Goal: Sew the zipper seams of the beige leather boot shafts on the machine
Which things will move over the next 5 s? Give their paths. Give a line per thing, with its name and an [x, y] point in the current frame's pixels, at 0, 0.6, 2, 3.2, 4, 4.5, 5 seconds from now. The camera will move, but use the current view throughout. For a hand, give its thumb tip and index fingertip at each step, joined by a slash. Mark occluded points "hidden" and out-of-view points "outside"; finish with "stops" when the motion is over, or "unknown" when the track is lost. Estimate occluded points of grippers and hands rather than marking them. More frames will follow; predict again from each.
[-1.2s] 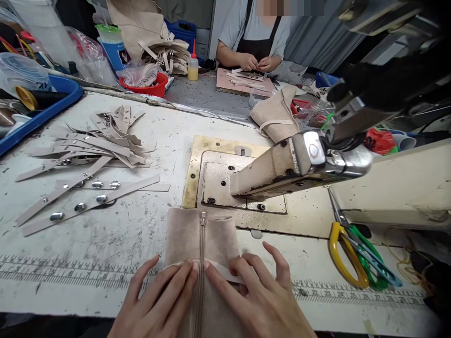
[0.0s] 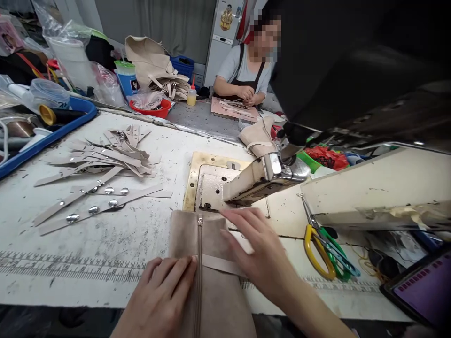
beige leather boot shaft with zipper: [203, 279] [203, 285] [243, 285] [219, 274] stops
blue-handled thread snips: [338, 252] [338, 252] [343, 244] [235, 263] [223, 258] [236, 265] [224, 258]
left hand: [182, 284]/[199, 262] [195, 213]/[188, 224] [187, 272]/[179, 240] [212, 256]/[216, 253] [211, 253]/[212, 249] stops
right hand: [227, 229]/[219, 216] [199, 224]/[199, 216] [356, 252]/[340, 238] [231, 260]/[223, 258] [229, 254]/[221, 257] [231, 259]/[222, 253] [229, 254]/[221, 261]

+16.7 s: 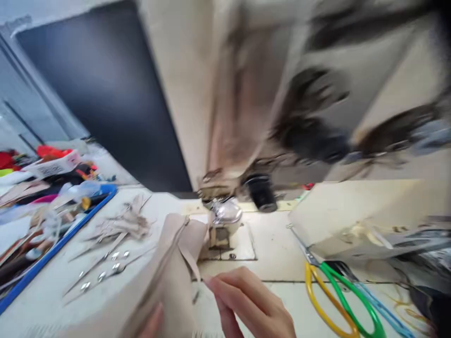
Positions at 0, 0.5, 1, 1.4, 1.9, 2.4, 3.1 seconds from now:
beige leather boot shaft with zipper: [162, 286] outside [151, 332] [153, 325] [154, 328] [155, 330] outside
right hand: [224, 294]/[205, 285] outside/[143, 318] [166, 330]/[158, 314] [167, 321]/[160, 307] [162, 322]/[160, 308] [163, 325]/[159, 308] [164, 267]/[162, 277]

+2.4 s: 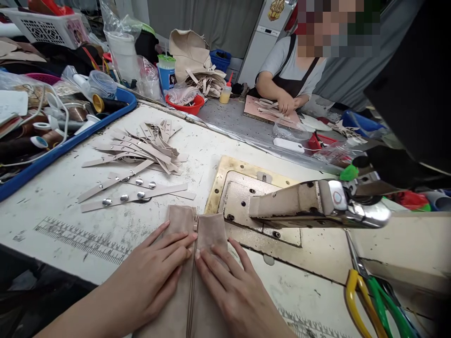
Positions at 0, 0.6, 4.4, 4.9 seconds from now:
beige leather boot shaft with zipper: [193, 280] [192, 289] [311, 239] [375, 284]
left hand: [178, 266]/[195, 257] [190, 205]/[181, 211] [317, 152]/[298, 140] [448, 239]/[408, 230]
right hand: [207, 284]/[196, 258] [203, 220]/[198, 228] [326, 250]/[339, 251] [391, 270]/[352, 268]

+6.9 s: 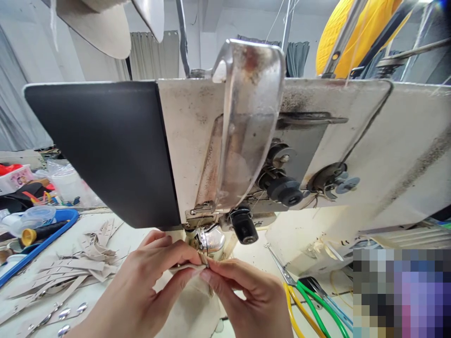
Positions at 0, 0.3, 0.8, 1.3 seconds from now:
left hand: [192, 261]/[203, 265] [193, 257]/[196, 264] [195, 258]/[195, 265] [187, 268]/[201, 264]

